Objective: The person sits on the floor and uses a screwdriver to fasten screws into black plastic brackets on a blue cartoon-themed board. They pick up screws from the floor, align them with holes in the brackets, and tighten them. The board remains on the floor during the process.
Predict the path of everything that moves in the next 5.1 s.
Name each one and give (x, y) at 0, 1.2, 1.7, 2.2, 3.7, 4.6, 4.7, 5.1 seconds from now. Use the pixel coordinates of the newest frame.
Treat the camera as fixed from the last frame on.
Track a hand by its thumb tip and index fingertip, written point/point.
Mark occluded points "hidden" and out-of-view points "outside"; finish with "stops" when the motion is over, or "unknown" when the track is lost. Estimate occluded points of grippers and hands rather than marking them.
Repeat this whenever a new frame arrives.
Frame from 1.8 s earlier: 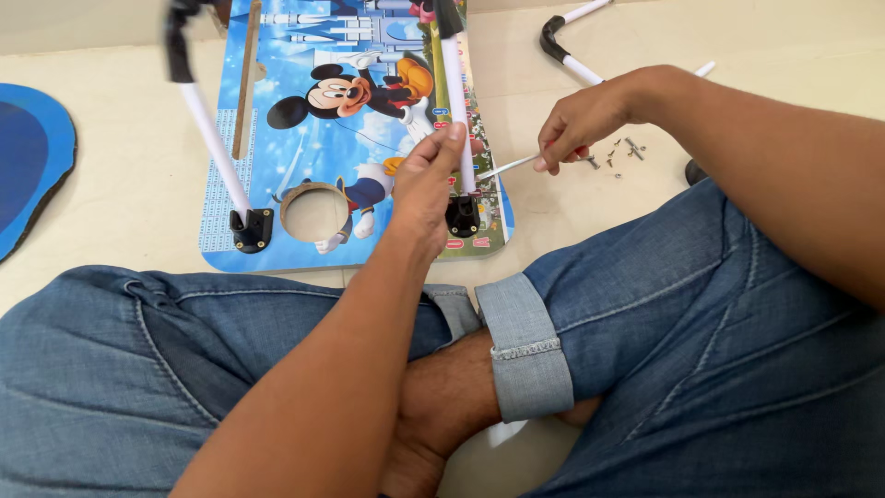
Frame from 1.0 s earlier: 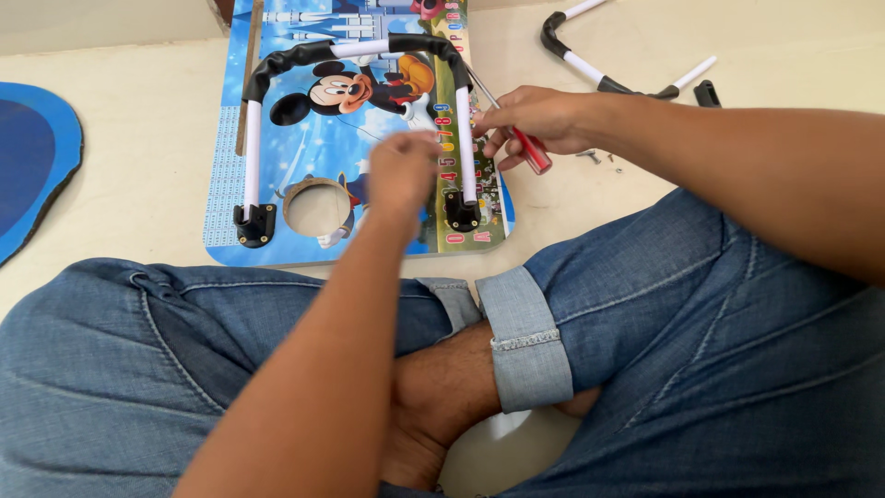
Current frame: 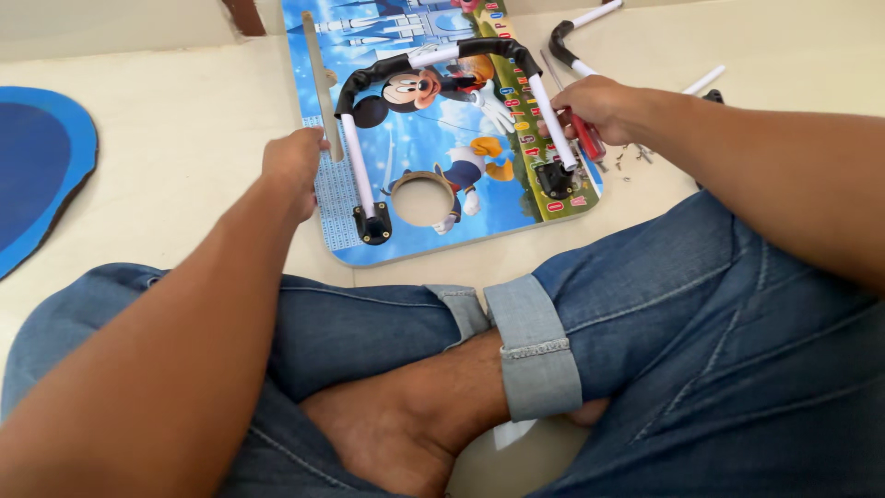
blue cartoon-printed board: (431, 100) (423, 96) (423, 96) (423, 96) (423, 96) (427, 97) (429, 94) (401, 45)
white and black U-shaped table leg: (433, 54) (428, 34) (426, 13) (428, 42) (671, 53) stops
red-handled screwdriver: (573, 116) (567, 116) (567, 112) (573, 123) (621, 100) (580, 127) (578, 126) (494, 92)
left hand: (316, 131)/(330, 149) (346, 132)/(368, 158) (364, 158)/(365, 161) (319, 99)/(340, 116) (307, 131)/(322, 129) (313, 129)/(324, 139) (311, 126)/(323, 134) (349, 110)/(355, 89)
right hand: (558, 99)/(549, 114) (536, 95)/(537, 116) (531, 83)/(535, 102) (526, 86)/(529, 97) (617, 71)/(607, 81) (557, 116)/(559, 124) (555, 115)/(555, 122) (507, 109)/(484, 88)

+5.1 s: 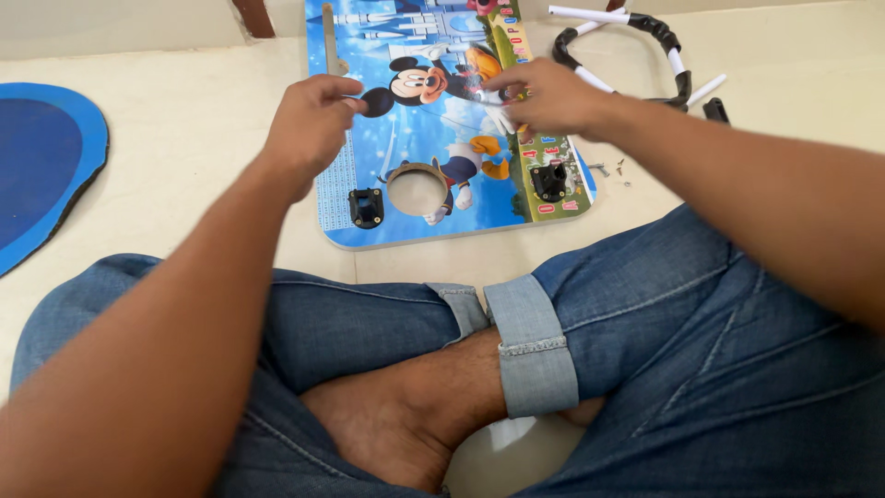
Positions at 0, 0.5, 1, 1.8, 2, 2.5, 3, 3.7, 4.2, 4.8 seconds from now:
red-handled screwdriver: (495, 95) (391, 100) (370, 129) (371, 136) (369, 136) (375, 135) (363, 133) (369, 126) (370, 121) (368, 135)
left hand: (352, 110)/(358, 90) (388, 138)/(385, 121) (380, 149)/(376, 135) (382, 158)/(366, 141) (388, 151)/(385, 107) (388, 153)/(378, 129) (394, 140)/(387, 105) (386, 135)/(360, 115) (383, 125)/(369, 108) (382, 162)/(382, 138)
right hand: (507, 111)/(485, 91) (393, 95)/(381, 41) (404, 110)/(371, 66) (405, 121)/(363, 80) (406, 126)/(363, 83) (414, 128)/(372, 85) (400, 136)/(348, 84) (391, 138)/(351, 91) (401, 146)/(352, 88) (406, 144)/(357, 89)

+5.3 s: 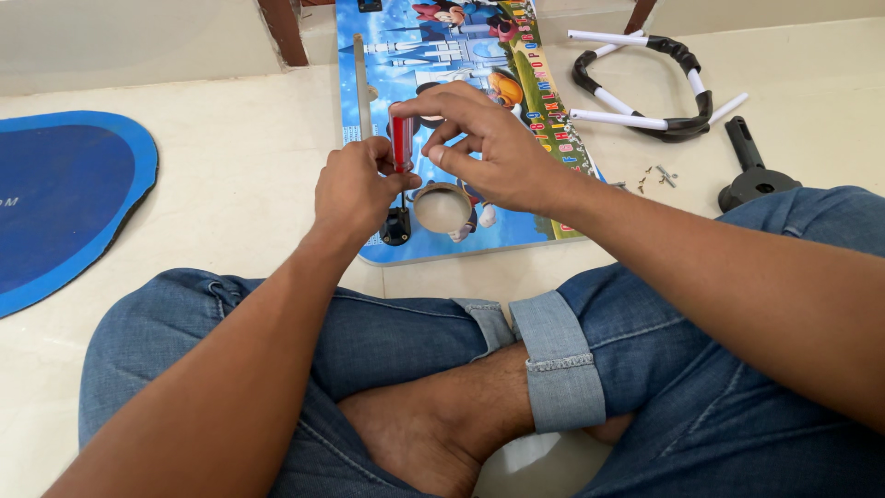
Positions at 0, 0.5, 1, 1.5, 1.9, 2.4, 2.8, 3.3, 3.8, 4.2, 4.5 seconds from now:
red-handled screwdriver: (402, 158) (393, 147) (386, 149) (394, 164) (395, 153) (410, 148) (407, 155) (405, 156) (409, 167) (405, 157) (404, 166)
left hand: (418, 183)/(398, 171) (405, 155)/(409, 122) (419, 154)/(377, 141) (408, 189)/(396, 184) (399, 151)/(407, 133) (425, 151)/(417, 132) (421, 157)/(401, 137) (416, 166)/(422, 120) (438, 173)/(405, 151) (425, 165)/(415, 144) (433, 162)/(404, 142)
right hand: (438, 156)/(399, 113) (429, 168)/(378, 120) (427, 177)/(378, 118) (433, 171)/(385, 120) (434, 162)/(389, 111) (422, 147)/(402, 118) (417, 154)/(409, 138) (415, 137)/(397, 124) (410, 155)/(407, 142) (419, 141)/(400, 129) (409, 153)/(405, 137)

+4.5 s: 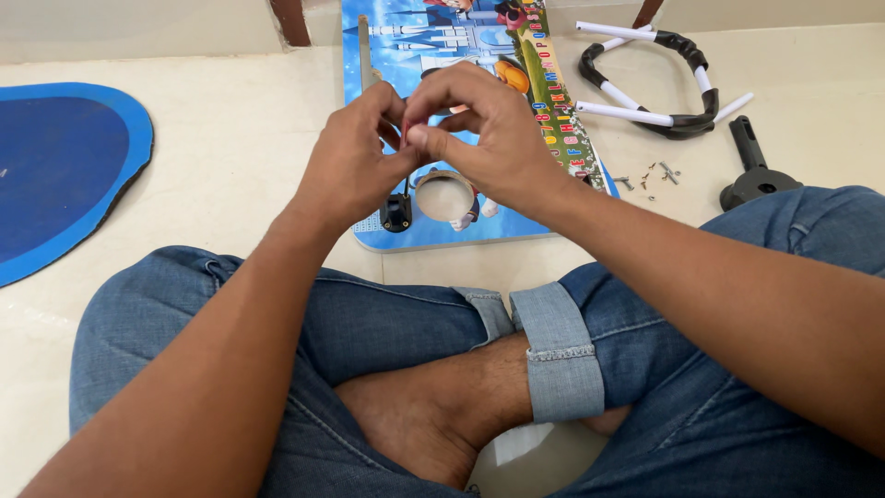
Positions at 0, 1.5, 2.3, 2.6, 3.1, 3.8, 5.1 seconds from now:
red-handled screwdriver: (409, 149) (420, 140) (420, 146) (422, 138) (421, 144) (423, 131) (426, 147)
left hand: (439, 147)/(410, 125) (445, 154)/(419, 126) (446, 152)/(423, 131) (431, 143)/(432, 115) (447, 154)/(426, 125) (450, 151)/(411, 129) (410, 201)/(395, 192)
right hand: (416, 135)/(413, 119) (425, 124)/(424, 107) (422, 131)/(421, 115) (441, 110)/(417, 92) (427, 128)/(418, 97) (422, 133)/(426, 111) (429, 125)/(420, 101)

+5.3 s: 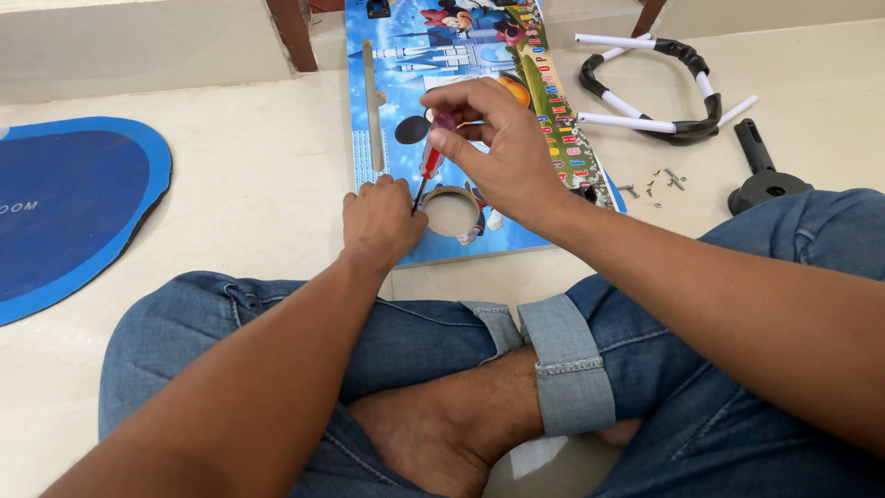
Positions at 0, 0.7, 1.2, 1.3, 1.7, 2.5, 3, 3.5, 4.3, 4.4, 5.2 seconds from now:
red-handled screwdriver: (430, 163) (428, 166) (428, 162) (427, 159) (426, 161) (431, 143) (469, 117) (357, 127) (331, 151) (326, 150) (373, 107)
small metal screw: hidden hidden hidden hidden hidden hidden (472, 202) (451, 151) hidden hidden hidden
left hand: (416, 216)/(403, 208) (415, 215)/(405, 204) (414, 214)/(405, 203) (413, 214)/(406, 203) (415, 213)/(406, 202) (421, 201)/(413, 196) (478, 211)/(468, 212) (441, 149)/(438, 159) (418, 146)/(418, 159) (415, 156)/(416, 167) (403, 162)/(419, 162)
right hand: (432, 139)/(425, 105) (428, 147)/(413, 132) (427, 149)/(411, 127) (433, 146)/(415, 105) (429, 144)/(425, 123) (438, 130)/(425, 94) (479, 100)/(468, 13) (460, 155)/(451, 147) (471, 135)/(472, 142) (508, 138)/(508, 135) (645, 187)/(659, 185)

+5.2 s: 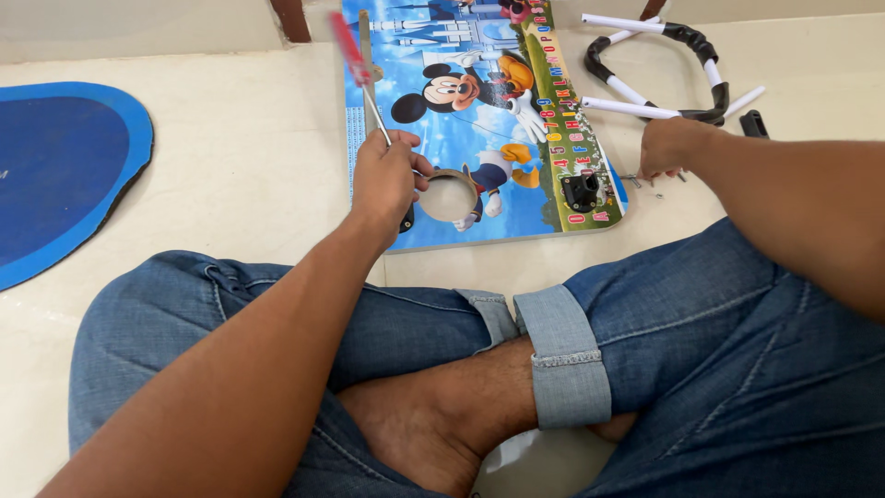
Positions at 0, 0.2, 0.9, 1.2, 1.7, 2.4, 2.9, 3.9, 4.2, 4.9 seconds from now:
red-handled screwdriver: (368, 86) (406, 106) (465, 106) (465, 114) (422, 154) (414, 169) (418, 161) (423, 154) stops
left hand: (398, 146)/(416, 147) (395, 131)/(421, 150) (425, 141)/(447, 160) (425, 164)/(437, 166) (409, 208)/(415, 203) (403, 213)/(403, 199) (418, 164)/(424, 150) (440, 175)/(436, 150) (425, 171)/(424, 143) (451, 170)/(448, 147)
right hand: (646, 179)/(660, 178) (634, 173)/(656, 172) (516, 69)/(514, 65) (505, 60)/(503, 48) (429, 135)/(422, 98) (419, 152)/(409, 119) (417, 145)/(406, 122) (413, 141)/(416, 128) (421, 133)/(400, 110) (417, 142)/(409, 126)

